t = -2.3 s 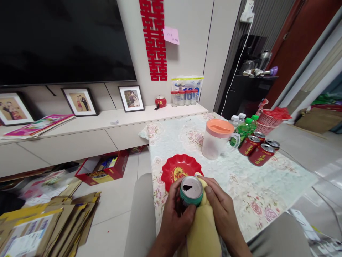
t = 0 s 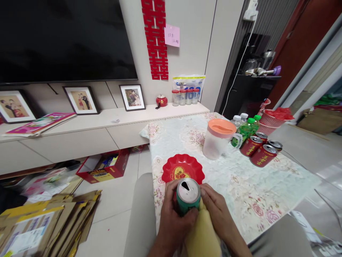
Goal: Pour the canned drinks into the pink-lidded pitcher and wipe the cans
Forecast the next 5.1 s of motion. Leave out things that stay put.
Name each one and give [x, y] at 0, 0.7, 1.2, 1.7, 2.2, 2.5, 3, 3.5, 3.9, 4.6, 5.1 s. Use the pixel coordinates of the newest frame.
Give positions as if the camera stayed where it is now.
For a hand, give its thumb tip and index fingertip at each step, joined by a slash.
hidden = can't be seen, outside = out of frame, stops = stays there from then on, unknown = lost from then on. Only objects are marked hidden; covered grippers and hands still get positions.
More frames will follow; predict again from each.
green drink can: [188, 196] [193, 197] [187, 194] [190, 199] [189, 199] [188, 196] [194, 200] [184, 191] [194, 201] [188, 194] [189, 198]
yellow cloth: [202, 233] [208, 231] [197, 235] [204, 239] [203, 238] [198, 240] [213, 231] [197, 234] [211, 233] [200, 235] [204, 234]
left hand: [189, 208]/[183, 183] [192, 210]/[185, 182] [193, 203]/[184, 180] [199, 210]/[190, 184] [201, 207]/[189, 185] [197, 202]/[186, 183] [202, 213]/[192, 185] [192, 198]/[179, 179] [199, 215]/[193, 187] [191, 203]/[183, 179] [196, 209]/[185, 184]
right hand: [199, 189]/[190, 188] [206, 185]/[195, 182] [200, 193]/[192, 190] [197, 205]/[186, 198] [201, 197]/[196, 201] [199, 206]/[189, 201] [205, 186]/[198, 181] [198, 194]/[190, 190] [206, 189]/[197, 183] [205, 195]/[197, 186] [202, 190]/[192, 187]

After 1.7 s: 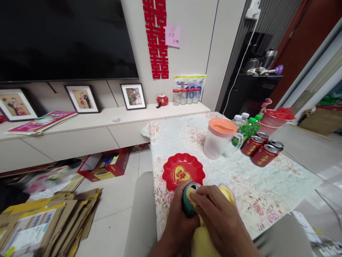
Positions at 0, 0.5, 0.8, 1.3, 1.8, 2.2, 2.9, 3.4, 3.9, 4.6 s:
green drink can: [190, 198] [190, 198] [189, 195] [194, 198] [184, 190] [194, 200] [188, 193] [190, 197] [185, 192] [188, 197]
yellow cloth: [204, 237] [204, 236] [199, 238] [214, 230] [197, 233] [212, 231] [200, 233] [205, 233] [198, 234] [203, 234]
left hand: [200, 209]/[191, 183] [201, 206]/[189, 184] [197, 201]/[187, 182] [202, 212]/[192, 183] [193, 197]/[180, 178] [199, 213]/[194, 186] [191, 201]/[183, 178] [197, 208]/[186, 183] [191, 197]/[180, 177] [190, 208]/[183, 185]
right hand: [198, 204]/[187, 197] [202, 196]/[197, 200] [200, 205]/[190, 200] [206, 185]/[199, 180] [198, 193]/[191, 189] [207, 188]/[197, 182] [206, 194]/[197, 185] [203, 189]/[193, 186] [200, 195]/[192, 192] [199, 190]/[190, 190]

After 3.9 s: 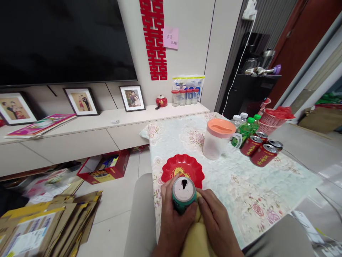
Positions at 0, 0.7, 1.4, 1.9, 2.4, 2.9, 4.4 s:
green drink can: [184, 194] [187, 199] [187, 198] [181, 195] [190, 200] [185, 194] [183, 194]
yellow cloth: [197, 237] [202, 237] [197, 235] [193, 237] [202, 235] [198, 236] [211, 226]
left hand: [189, 199]/[179, 179] [189, 210]/[181, 187] [192, 210]/[185, 187] [189, 200]/[176, 182] [195, 213]/[191, 188] [194, 202]/[182, 182] [193, 200]/[179, 181]
right hand: [198, 197]/[190, 193] [198, 192]/[189, 192] [203, 197]/[194, 187] [194, 194]/[187, 195] [207, 198]/[198, 185] [200, 196]/[192, 189] [214, 183]/[211, 179]

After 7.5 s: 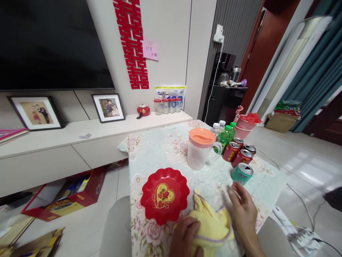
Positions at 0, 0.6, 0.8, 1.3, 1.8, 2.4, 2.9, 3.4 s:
clear pitcher with pink lid: [200, 148] [200, 148] [200, 149] [196, 156] stops
left hand: [194, 245]/[198, 224] [192, 249]/[198, 225] [193, 249]/[199, 225] [194, 250]/[199, 226] [194, 250]/[200, 227] [194, 246]/[196, 224] [165, 225]/[152, 194] [160, 223]/[153, 197]
right hand: [232, 187]/[237, 180] [213, 153]/[214, 153] [213, 155]/[214, 156] [210, 161]/[211, 162] [210, 163]/[211, 164] [215, 186]/[214, 179] [202, 216]/[207, 188] [200, 215]/[211, 188]

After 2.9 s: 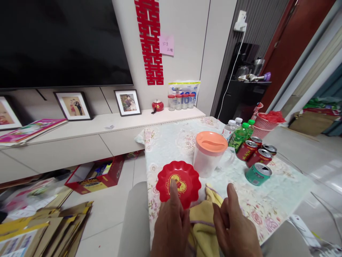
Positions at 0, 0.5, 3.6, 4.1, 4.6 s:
yellow cloth: [205, 223] [205, 223] [205, 223] [205, 223] [210, 233]

